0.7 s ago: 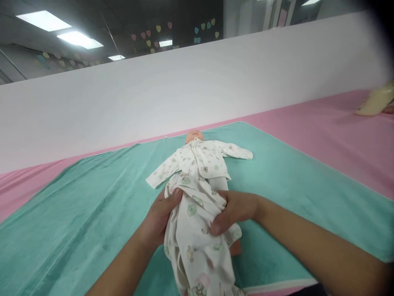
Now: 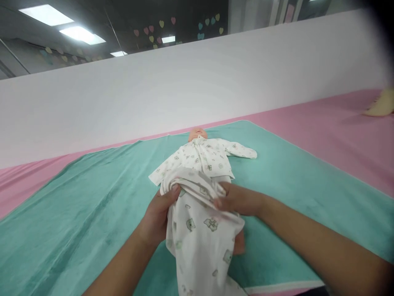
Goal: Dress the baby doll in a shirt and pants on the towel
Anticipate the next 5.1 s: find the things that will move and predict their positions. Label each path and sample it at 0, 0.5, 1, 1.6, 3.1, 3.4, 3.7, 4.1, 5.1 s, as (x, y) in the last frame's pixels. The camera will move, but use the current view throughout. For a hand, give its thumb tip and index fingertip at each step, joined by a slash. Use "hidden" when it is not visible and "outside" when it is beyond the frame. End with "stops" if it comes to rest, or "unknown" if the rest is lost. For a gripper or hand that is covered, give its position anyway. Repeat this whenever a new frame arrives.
white patterned baby pants: (200, 230) (218, 234) (200, 234) (200, 221) (207, 244) (207, 243) (225, 280) (237, 280) (215, 278)
left hand: (182, 186)/(198, 177) (208, 248)/(220, 210) (190, 192)/(208, 190) (188, 188)/(198, 177) (215, 232)/(216, 223) (212, 230)/(216, 221) (217, 270)/(237, 262) (227, 258)/(239, 238) (222, 274)/(228, 233)
right hand: (214, 206)/(204, 210) (214, 187)/(200, 190) (215, 236)/(203, 227) (214, 202)/(198, 200) unknown

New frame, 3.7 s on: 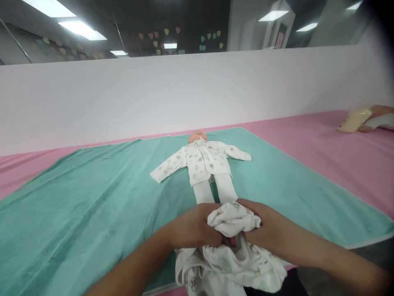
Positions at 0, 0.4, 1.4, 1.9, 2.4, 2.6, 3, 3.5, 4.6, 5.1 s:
white patterned baby pants: (229, 253) (237, 258) (220, 256) (219, 247) (210, 234) (209, 221) (211, 213) (213, 209) (216, 207) (222, 204)
left hand: (223, 245)/(240, 238) (229, 240)/(239, 223) (227, 249)/(230, 218) (228, 242)/(232, 215) (216, 212)/(218, 205) (207, 193)/(208, 193) (196, 181)/(196, 183) (201, 196)/(199, 186) (219, 205)/(217, 197) (196, 180)/(192, 188)
right hand: (248, 234)/(234, 222) (251, 232)/(252, 231) (244, 225)/(233, 213) (240, 222)/(240, 219) (246, 208)/(238, 203) (246, 197)/(236, 195) (241, 184)/(242, 187) (238, 176)/(229, 171) (220, 186)/(220, 178) (222, 180)/(214, 177)

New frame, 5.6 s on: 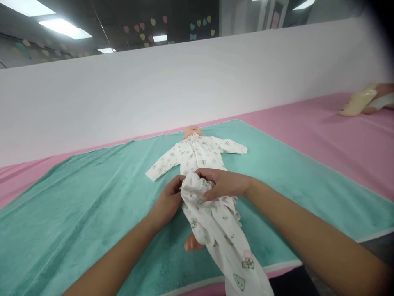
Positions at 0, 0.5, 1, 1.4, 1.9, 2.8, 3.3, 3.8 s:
white patterned baby pants: (215, 222) (213, 221) (210, 217) (207, 220) (198, 218) (200, 212) (197, 213) (201, 212)
left hand: (193, 191)/(191, 183) (196, 194)/(191, 192) (191, 185)/(190, 185) (194, 191)/(199, 185) (191, 184)/(198, 177) (193, 185)/(199, 179) stops
right hand: (201, 199)/(193, 185) (196, 185)/(195, 183) (198, 194)/(193, 187) (193, 186)/(192, 181) (199, 183)/(193, 174) (198, 187)/(193, 183) (195, 187)/(190, 175) (194, 194)/(190, 190)

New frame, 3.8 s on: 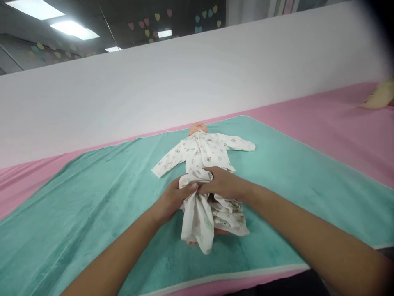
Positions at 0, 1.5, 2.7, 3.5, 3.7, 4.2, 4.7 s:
white patterned baby pants: (206, 210) (214, 207) (214, 206) (221, 209) (220, 210) (202, 239) (202, 241)
left hand: (200, 186)/(205, 178) (205, 202)/(207, 184) (193, 197)/(203, 185) (198, 190)/(203, 172) (199, 195)/(198, 184) (201, 245)/(194, 244) (201, 248)/(197, 249)
right hand: (199, 191)/(195, 187) (211, 189)/(205, 185) (205, 193)/(199, 187) (210, 194)/(201, 187) (214, 208)/(204, 191) (215, 227)/(209, 220) (209, 231)/(215, 217)

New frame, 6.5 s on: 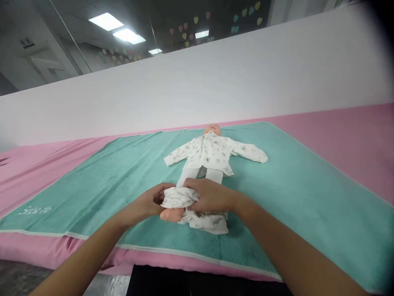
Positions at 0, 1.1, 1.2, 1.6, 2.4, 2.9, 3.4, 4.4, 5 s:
white patterned baby pants: (196, 214) (194, 201) (194, 201) (194, 201) (194, 201) (194, 201) (196, 207) (194, 211) (193, 202)
white patterned baby shirt: (211, 153) (209, 148) (209, 149) (207, 150) (201, 149) stops
baby doll: (207, 165) (207, 165) (207, 165) (207, 165) (203, 155) (200, 155) (190, 153) stops
left hand: (174, 209)/(179, 189) (175, 156)/(174, 157) (174, 159)/(172, 156) (182, 158)/(183, 156) (191, 161)/(191, 155) (189, 160)/(187, 158) (184, 191)/(192, 194) (178, 203)/(186, 206) (187, 176)/(183, 177)
right hand: (190, 211)/(187, 198) (226, 152)/(226, 152) (236, 151)/(236, 151) (246, 149)/(249, 143) (221, 153)/(221, 162) (220, 153)/(223, 169) (220, 190)/(220, 192) (226, 200)/(220, 198) (219, 187)/(221, 191)

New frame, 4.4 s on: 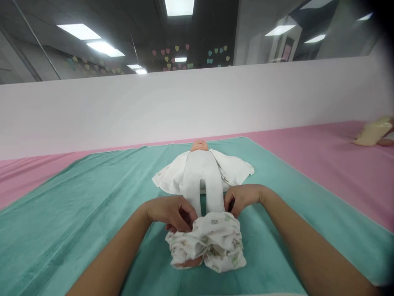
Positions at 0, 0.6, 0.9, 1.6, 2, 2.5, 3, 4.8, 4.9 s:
white patterned baby pants: (208, 240) (206, 229) (206, 231) (209, 227) (210, 224) (210, 231) (207, 221) (209, 214) (212, 214)
left hand: (188, 233)/(197, 234) (194, 198)/(189, 199) (197, 207)/(192, 201) (195, 194)/(193, 192) (197, 196)/(192, 195) (180, 217)/(181, 213) (179, 188)/(177, 188) (185, 207)/(189, 191) (189, 209)/(191, 191)
right hand: (234, 219)/(226, 217) (225, 206)/(227, 209) (214, 175)/(219, 182) (199, 188)/(209, 191) (210, 177)/(225, 185) (220, 202)/(227, 203) (223, 201)/(231, 198) (219, 194)/(212, 188) (220, 195)/(211, 186)

